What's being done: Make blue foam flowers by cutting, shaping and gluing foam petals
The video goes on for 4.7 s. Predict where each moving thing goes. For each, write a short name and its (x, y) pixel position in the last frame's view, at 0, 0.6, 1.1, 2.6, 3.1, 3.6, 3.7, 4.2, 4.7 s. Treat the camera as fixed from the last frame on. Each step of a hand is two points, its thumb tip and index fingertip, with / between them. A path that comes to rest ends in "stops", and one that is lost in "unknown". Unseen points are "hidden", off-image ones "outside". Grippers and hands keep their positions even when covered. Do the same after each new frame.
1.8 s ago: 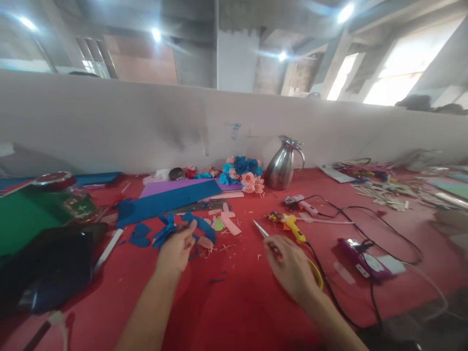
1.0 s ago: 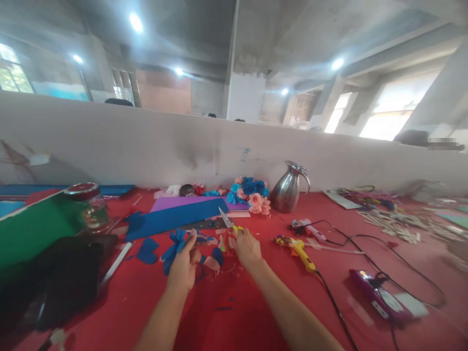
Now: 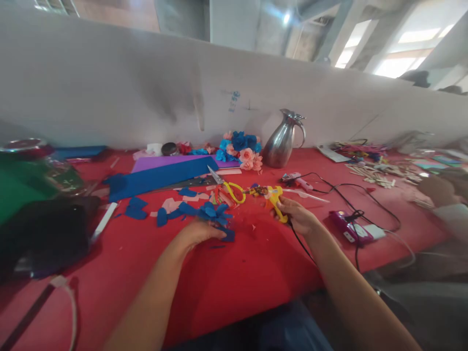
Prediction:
blue foam flower: (215, 214) (215, 212) (216, 213) (179, 200) (199, 203) (202, 188) (203, 185) (204, 184) (207, 192)
yellow hot glue gun: (274, 199) (259, 222) (258, 218) (271, 195) stops
blue foam petal: (227, 235) (227, 235) (226, 235) (209, 189) (223, 192) (227, 187) (230, 185) (239, 177) (234, 180)
left hand: (228, 236)/(226, 226) (225, 236)/(223, 225) (224, 235)/(223, 223) (205, 192)/(201, 193) unknown
right hand: (274, 205)/(273, 204) (260, 232)/(256, 227) (260, 227)/(257, 223) (206, 200)/(205, 198) (222, 193)/(221, 198) (227, 192)/(232, 196) (229, 191)/(233, 193) (238, 184)/(238, 189) (239, 183)/(237, 185)

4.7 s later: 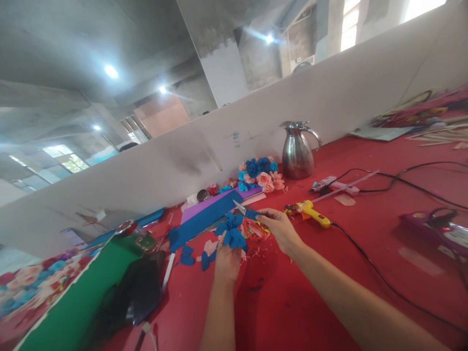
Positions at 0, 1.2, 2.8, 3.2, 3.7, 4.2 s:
blue foam flower: (232, 231) (238, 227) (243, 227) (234, 225) (232, 226) (240, 227)
left hand: (235, 235)/(231, 240) (242, 234)/(238, 234) unknown
right hand: (255, 216)/(256, 217) (250, 226)/(253, 228) (251, 222)/(252, 229) (254, 220)/(249, 226) (247, 232)/(245, 232) (245, 235)/(243, 234)

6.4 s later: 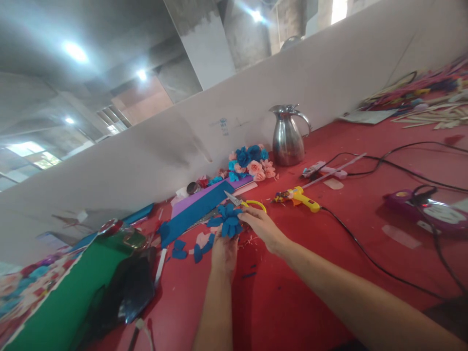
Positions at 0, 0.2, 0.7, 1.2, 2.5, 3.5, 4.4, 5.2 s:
left hand: (232, 225)/(230, 227) (233, 225)/(228, 224) (233, 224)/(230, 223) (239, 230)/(234, 225) (241, 228)/(235, 223) (236, 227)/(234, 225) (214, 218)/(224, 220) (237, 231)/(232, 229)
right hand: (239, 215)/(238, 220) (238, 214)/(239, 223) (238, 217)/(238, 222) (236, 225)/(235, 224) (232, 223)/(235, 225) (232, 226)/(235, 225) (238, 229)/(240, 231) (237, 227)/(239, 226)

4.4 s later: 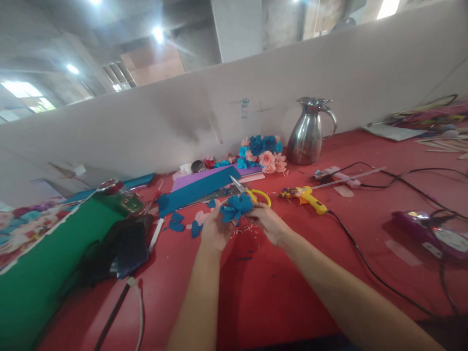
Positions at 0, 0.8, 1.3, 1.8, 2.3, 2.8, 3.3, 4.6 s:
left hand: (220, 198)/(229, 202) (243, 214)/(237, 212) (243, 211)/(239, 209) (242, 209)/(236, 207) (237, 211)/(233, 211) (239, 213)/(236, 210) (241, 214)/(237, 211) (238, 212)/(234, 210)
right hand: (244, 213)/(246, 215) (244, 211)/(245, 211) (242, 213)/(242, 211) (241, 211)/(239, 209) (242, 209)/(241, 208) (241, 212)/(243, 212) stops

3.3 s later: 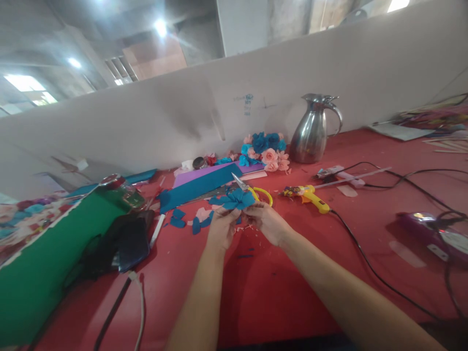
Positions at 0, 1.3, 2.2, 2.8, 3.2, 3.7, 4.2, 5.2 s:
blue foam flower: (238, 200) (235, 198) (239, 200) (242, 201) (237, 202) (236, 202) (244, 205) (246, 207)
left hand: (243, 211)/(238, 208) (240, 209)/(235, 208) (242, 206)/(243, 205) (243, 207)/(242, 208) (238, 206)/(231, 216) (237, 206)/(234, 215) (242, 212)/(238, 213) (244, 215)/(240, 212)
right hand: (242, 211)/(243, 212) (240, 208)/(243, 213) (244, 205)/(246, 206) (250, 198)/(252, 205) (254, 193)/(252, 202) (255, 194)/(256, 204) (254, 193)/(252, 201) (250, 198)/(249, 204)

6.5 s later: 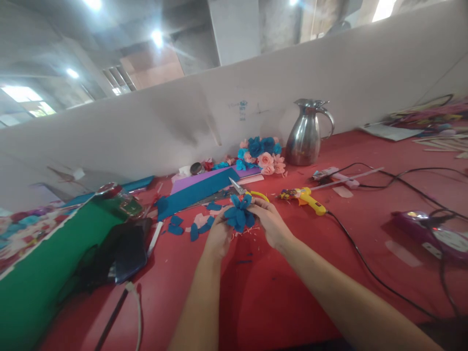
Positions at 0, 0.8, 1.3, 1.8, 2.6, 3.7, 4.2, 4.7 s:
left hand: (240, 219)/(233, 222) (240, 216)/(236, 218) (235, 213)/(232, 219) stops

